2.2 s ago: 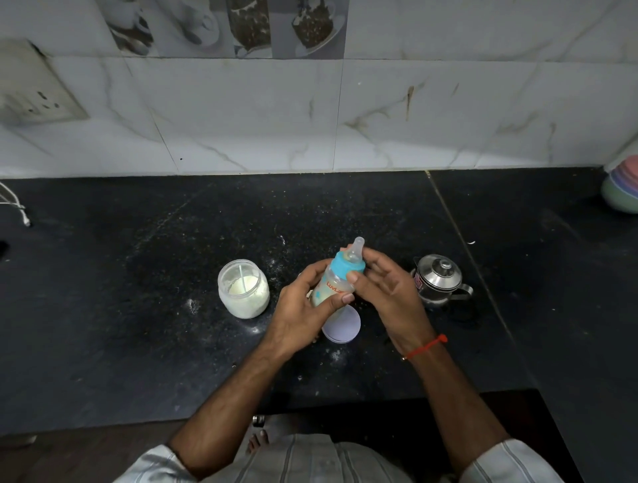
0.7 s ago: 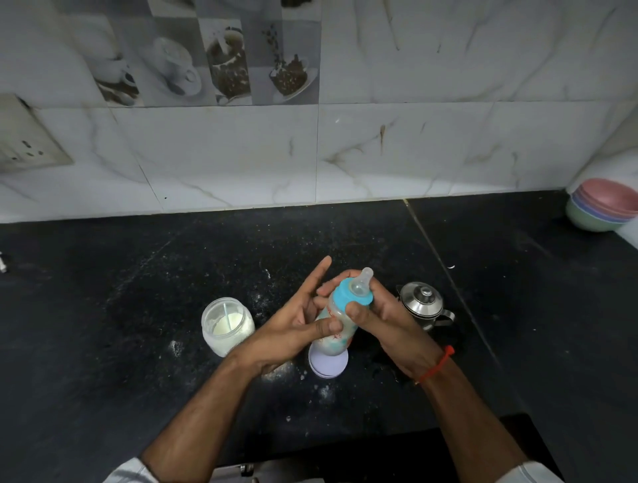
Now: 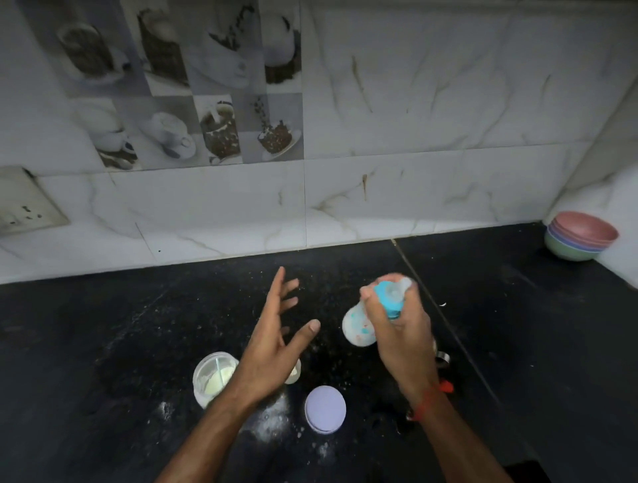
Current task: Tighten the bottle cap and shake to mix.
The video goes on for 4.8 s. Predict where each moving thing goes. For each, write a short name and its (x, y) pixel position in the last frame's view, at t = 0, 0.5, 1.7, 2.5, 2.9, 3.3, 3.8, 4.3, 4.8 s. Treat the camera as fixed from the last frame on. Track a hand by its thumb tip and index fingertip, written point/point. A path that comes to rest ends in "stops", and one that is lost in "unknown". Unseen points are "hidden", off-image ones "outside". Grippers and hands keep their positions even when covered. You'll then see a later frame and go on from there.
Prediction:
baby bottle with blue collar: (375, 313) (370, 309) (367, 327) (358, 319) (371, 312) (357, 323) (395, 285) (373, 312) (369, 324)
left hand: (319, 326)/(283, 266) (314, 312)/(310, 280) (312, 322)/(309, 293) (305, 318)/(304, 293) (299, 320)/(297, 295) (338, 339)/(337, 317) (284, 302)/(302, 288) (283, 304)/(304, 290) (288, 303)/(307, 294)
right hand: (364, 288)/(376, 284) (364, 286)/(374, 283) (353, 305)/(367, 299) (342, 302)/(356, 291) (360, 297)/(371, 291) (340, 297)/(356, 291) (374, 288)/(403, 265) (355, 302)/(382, 280) (352, 310)/(375, 293)

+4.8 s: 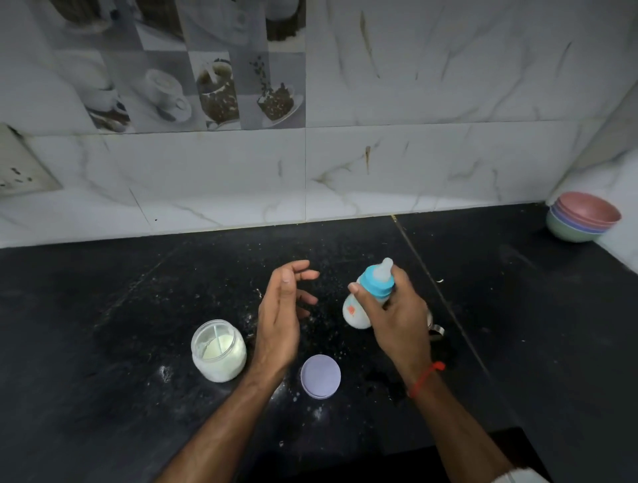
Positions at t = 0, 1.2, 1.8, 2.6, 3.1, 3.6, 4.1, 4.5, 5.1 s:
baby bottle with blue collar: (368, 295) (378, 278) (370, 285) (372, 292) (361, 296) (378, 282) (382, 281) (418, 269) (369, 284)
left hand: (287, 271)/(307, 263) (284, 272)/(331, 290) (290, 268)/(321, 275) (298, 268)/(322, 272) (331, 280)/(354, 296) (299, 259)/(324, 268) (304, 264)/(329, 268) (305, 265)/(328, 268) (320, 262)/(372, 296)
right hand: (352, 280)/(376, 264) (363, 274)/(407, 213) (349, 282)/(387, 231) (357, 285)/(398, 240) (345, 291)/(388, 244) (359, 278)/(414, 224) (362, 278)/(418, 236) (387, 273)/(456, 238) (359, 293)/(399, 224)

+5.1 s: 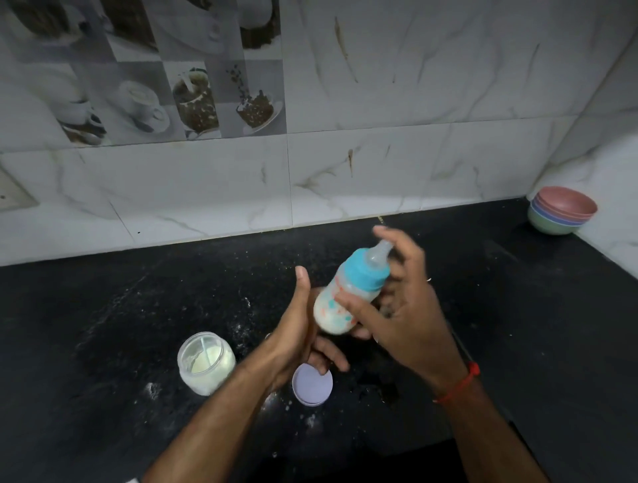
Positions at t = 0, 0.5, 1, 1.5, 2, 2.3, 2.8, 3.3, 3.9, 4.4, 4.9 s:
baby bottle with blue collar: (351, 290) (358, 286) (363, 285) (384, 268) (386, 279) (391, 272) (357, 287) (377, 288) (396, 274) (370, 291) (443, 244)
left hand: (304, 269)/(358, 300) (295, 264)/(317, 266) (307, 271)/(330, 277) (319, 271)/(354, 302) (301, 263)/(323, 265) (305, 269)/(324, 268) (320, 276)/(349, 294) (293, 265)/(321, 267) (297, 266)/(323, 264) (315, 267)/(344, 280) (313, 265)/(333, 270)
right hand: (342, 299)/(378, 229) (348, 286)/(390, 240) (350, 282)/(394, 235) (360, 279)/(427, 213) (367, 275)/(427, 223) (371, 269)/(434, 223) (341, 286)/(387, 227) (359, 292)/(407, 234) (374, 279)/(454, 232) (358, 290)/(413, 243) (396, 257)/(487, 211)

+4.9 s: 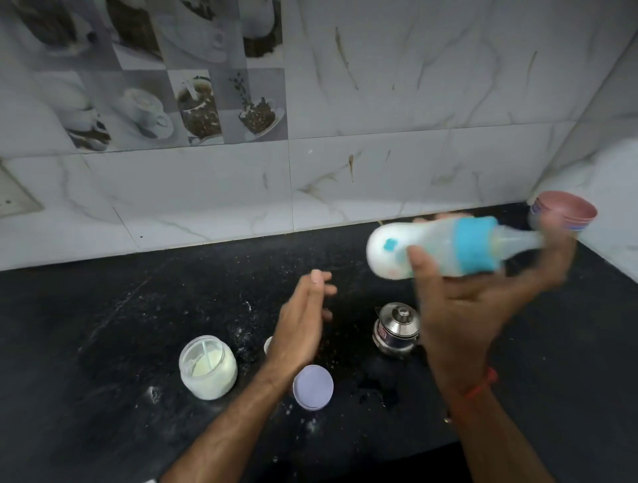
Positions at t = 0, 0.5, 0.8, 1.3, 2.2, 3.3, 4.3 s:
baby bottle with blue collar: (442, 248) (411, 255) (378, 277) (396, 255) (363, 284) (366, 286) (429, 260)
left hand: (314, 269)/(333, 273) (310, 263)/(321, 261) (320, 270)/(336, 268) (314, 266)/(333, 264) (327, 264)/(364, 290) (331, 262)/(365, 277) (311, 257)/(335, 259)
right hand: (395, 260)/(484, 216) (377, 263)/(456, 214) (374, 261)/(420, 221) (386, 255)/(451, 197) (362, 281)/(399, 221) (355, 287)/(397, 220) (398, 273)/(470, 222)

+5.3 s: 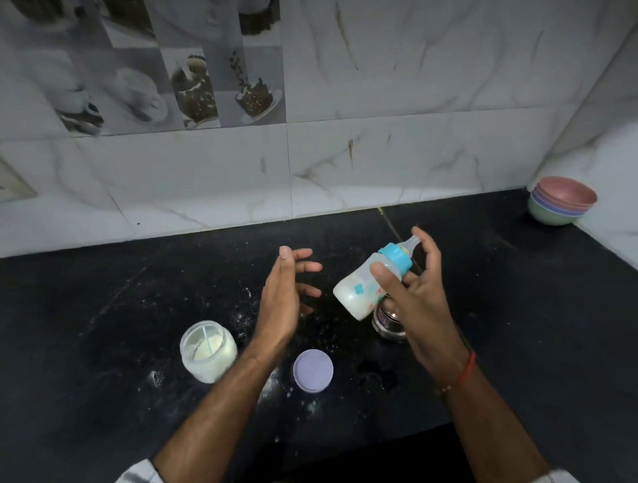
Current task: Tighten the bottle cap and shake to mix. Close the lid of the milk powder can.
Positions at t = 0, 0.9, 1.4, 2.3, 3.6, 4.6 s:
baby bottle with blue collar: (374, 280) (380, 245) (371, 229) (332, 300) (327, 295) (327, 295)
clear milk powder jar: (208, 352) (208, 352) (208, 352) (208, 352) (198, 354) (217, 342)
round lavender lid: (313, 370) (313, 370) (313, 370) (313, 370) (214, 324) (240, 321)
left hand: (281, 247)/(310, 251) (357, 266)/(351, 259) (341, 243)/(375, 283) (249, 299)/(256, 293) (238, 366)/(198, 324) (248, 364)/(235, 295)
right hand: (375, 269)/(409, 228) (377, 228)/(420, 187) (380, 216)/(408, 166) (324, 309)/(337, 262) (214, 343)/(225, 310) (247, 347)/(223, 296)

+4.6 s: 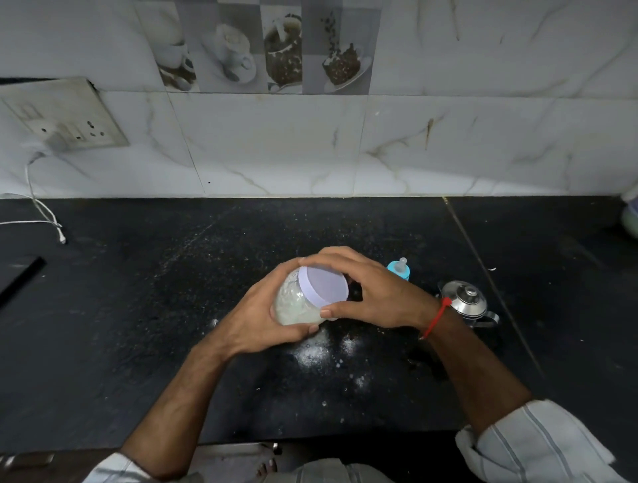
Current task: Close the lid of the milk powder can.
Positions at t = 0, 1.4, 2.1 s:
clear milk powder jar: (300, 301) (297, 292) (276, 275)
round lavender lid: (323, 285) (319, 260) (288, 261)
left hand: (315, 328)/(308, 261) (317, 307)/(306, 245) (308, 294)/(271, 254)
right hand: (320, 311)/(302, 259) (300, 281)/(326, 246) (349, 268)/(343, 285)

